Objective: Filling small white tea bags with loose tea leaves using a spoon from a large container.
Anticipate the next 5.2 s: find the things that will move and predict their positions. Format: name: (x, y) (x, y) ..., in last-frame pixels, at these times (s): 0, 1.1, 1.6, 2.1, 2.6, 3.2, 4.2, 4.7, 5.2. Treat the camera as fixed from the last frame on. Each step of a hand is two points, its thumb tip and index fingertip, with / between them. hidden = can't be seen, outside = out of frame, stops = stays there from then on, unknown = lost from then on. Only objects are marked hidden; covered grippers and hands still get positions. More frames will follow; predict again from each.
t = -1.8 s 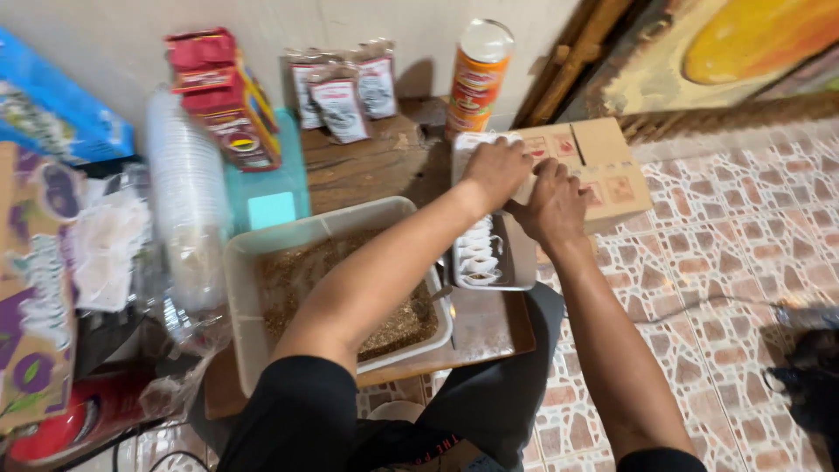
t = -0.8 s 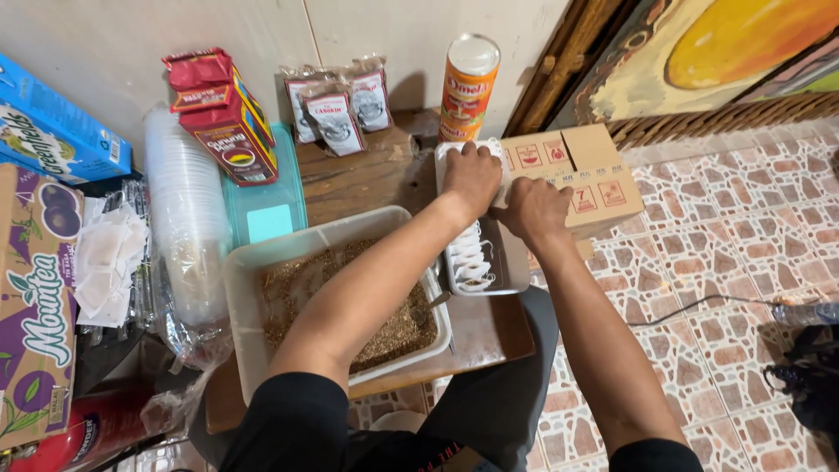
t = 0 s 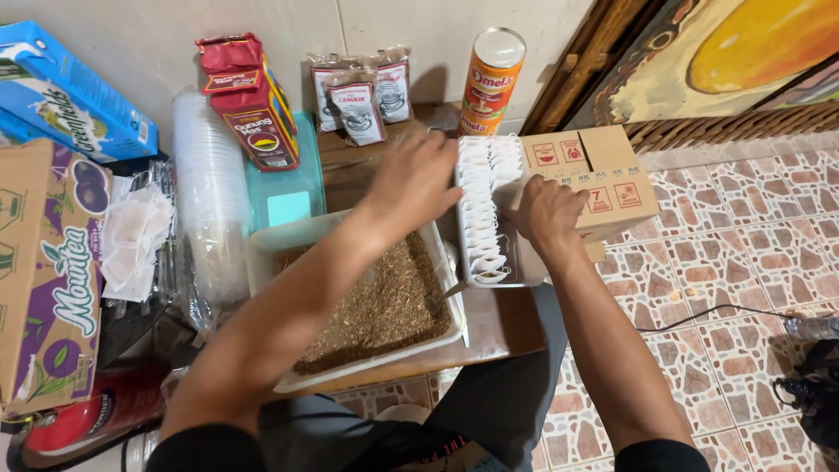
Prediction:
white tea bag: hidden hidden hidden hidden hidden hidden (41, 270) (240, 312) (335, 310)
left hand: (456, 193)/(451, 152) (267, 318)/(245, 292) (267, 319)/(258, 295) (289, 311)/(285, 313) (280, 329)/(277, 303) (102, 302)/(72, 293) (49, 331)/(23, 319) (240, 313)/(232, 314) (329, 328)/(329, 298)
right hand: (501, 218)/(539, 192) (500, 213)/(537, 184) (500, 219)/(536, 180) (512, 182)/(522, 181) (377, 319)/(345, 280) (238, 275)/(234, 261) (78, 236)/(83, 232) (267, 313)/(248, 248) (347, 299)/(349, 301)

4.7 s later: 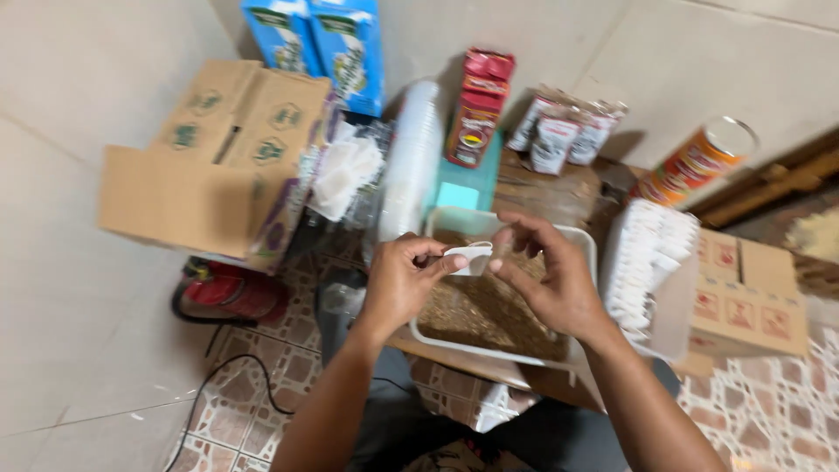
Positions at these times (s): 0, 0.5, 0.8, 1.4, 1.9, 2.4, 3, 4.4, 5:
white tea bag: (468, 258) (540, 292) (543, 301) (532, 292) (528, 283) (536, 289) (546, 296) (532, 295) (535, 288)
left hand: (469, 259)/(457, 258) (538, 302)/(539, 280) (537, 288)/(535, 294) (530, 271)/(533, 277) (515, 282)/(514, 276) (541, 305)/(558, 263) (563, 319)/(568, 278) (553, 311)/(564, 289) (549, 294)/(560, 279)
right hand: (487, 269)/(502, 213) (552, 288)/(551, 290) (576, 276)/(565, 302) (550, 290)/(544, 288) (551, 287)/(553, 262) (553, 289)/(566, 284) (534, 341)/(558, 320) (524, 349)/(551, 318) (528, 339)/(553, 312)

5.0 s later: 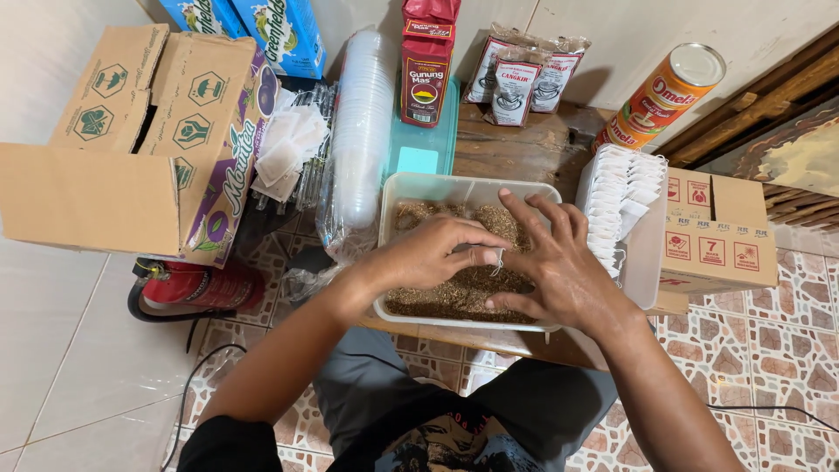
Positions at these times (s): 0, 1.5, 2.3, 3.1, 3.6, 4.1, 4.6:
metal spoon: hidden (527, 278) (451, 277) (517, 237) (510, 210) (493, 219) (482, 237)
white tea bag: (488, 256) (433, 251) (426, 247) (416, 240) (457, 238) (449, 234) (415, 229)
left hand: (498, 262)/(511, 243) (449, 268)/(445, 217) (444, 264)/(431, 208) (434, 257)/(418, 197) (475, 261)/(461, 196) (458, 250)/(453, 196) (436, 247)/(410, 200)
right hand: (486, 308)/(510, 277) (533, 283)/(521, 268) (461, 271)/(449, 267) (546, 217)/(537, 205) (526, 198)/(518, 178) (521, 210)/(514, 199) (464, 240)/(457, 237)

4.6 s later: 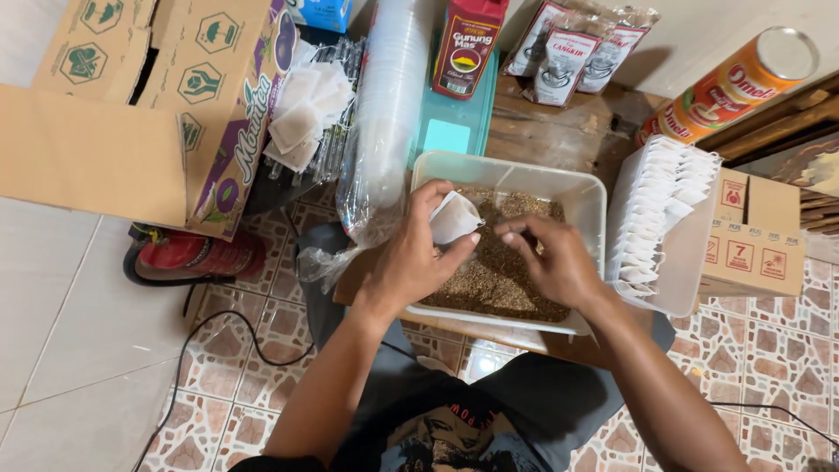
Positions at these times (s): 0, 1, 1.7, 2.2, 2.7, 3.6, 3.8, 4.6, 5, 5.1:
metal spoon: (530, 235) (500, 257) (532, 203) (521, 206) (508, 215) (511, 214) (510, 219) hidden hidden hidden
white tea bag: (454, 219) (457, 221) (470, 238) (471, 232) (469, 231) (471, 229) (485, 233) (455, 214) stops
left hand: (475, 241)/(450, 185) (474, 241)/(455, 189) (477, 264)/(478, 204) (457, 251)/(457, 180) (449, 228)/(470, 205) (458, 243)/(481, 208) (483, 253)/(492, 202) (467, 218)/(450, 160) (471, 228)/(453, 164) (471, 228)/(454, 163)
right hand: (503, 234)/(495, 229) (519, 235)/(506, 225) (564, 184)/(552, 164) (551, 205)/(540, 191) (531, 211)/(517, 200) (524, 211)/(513, 199) (520, 211)/(511, 198) (484, 255)/(467, 257) (522, 272)/(511, 279) (540, 281)/(526, 286)

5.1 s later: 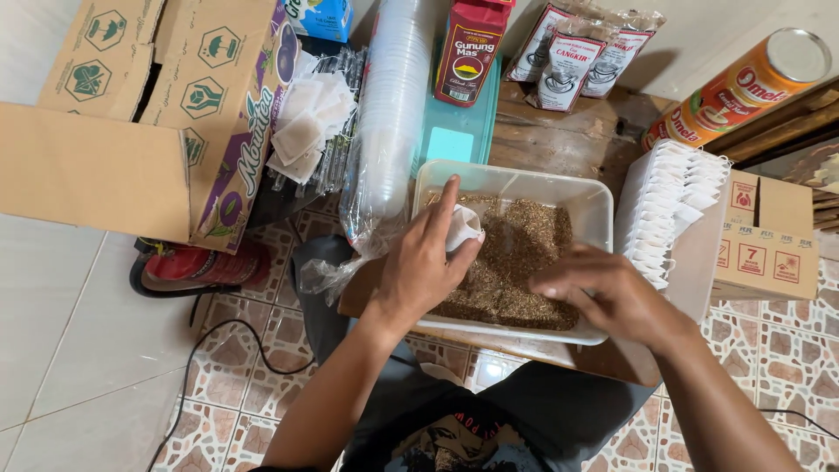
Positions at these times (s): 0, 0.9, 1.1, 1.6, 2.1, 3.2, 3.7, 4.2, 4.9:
metal spoon: hidden (534, 308) (519, 287) (520, 280) (537, 276) (577, 250) (597, 250) (588, 247) (580, 244)
white tea bag: (463, 227) (467, 233) (469, 235) (475, 241) (470, 242) (518, 265) (528, 262) (521, 258) (514, 248)
left hand: (476, 238)/(457, 174) (477, 253)/(464, 204) (479, 253)/(470, 206) (484, 258)/(484, 207) (479, 260)/(474, 204) (510, 293)/(510, 245) (518, 287)/(509, 233) (510, 282)/(503, 233) (521, 275)/(533, 208)
right hand: (546, 292)/(533, 298) (552, 307)/(542, 306) (539, 288)/(531, 285) (534, 270)/(523, 267) (560, 258)/(546, 241) (602, 246)/(599, 236) (643, 240)/(632, 235) (623, 239)/(619, 233) (610, 237)/(608, 229)

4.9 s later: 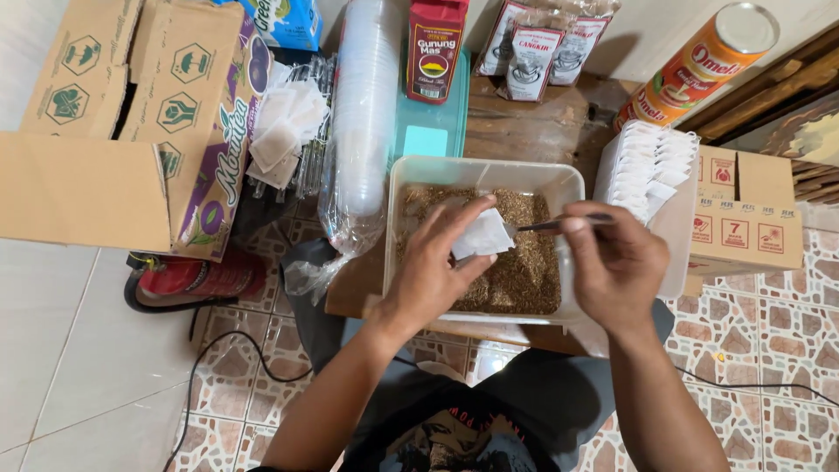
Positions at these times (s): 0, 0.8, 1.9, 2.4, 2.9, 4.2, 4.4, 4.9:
metal spoon: (544, 226) (491, 244) (569, 219) (532, 213) (551, 228) (530, 226) (577, 211) (501, 250)
white tea bag: (482, 235) (449, 227) (464, 242) (477, 244) (488, 247) (476, 231) (461, 228) (454, 223)
left hand: (493, 261)/(495, 194) (462, 250)/(452, 185) (471, 268)/(468, 211) (477, 280)/(477, 220) (469, 264)/(472, 218) (481, 253)/(485, 198) (472, 249)/(471, 199) (464, 241)/(459, 185)
right hand: (572, 217)/(569, 209) (494, 249)/(488, 239) (598, 197)/(598, 178) (556, 193)/(554, 177) (574, 213)/(571, 206) (559, 220)/(554, 209) (630, 207)/(634, 202) (524, 244)/(516, 235)

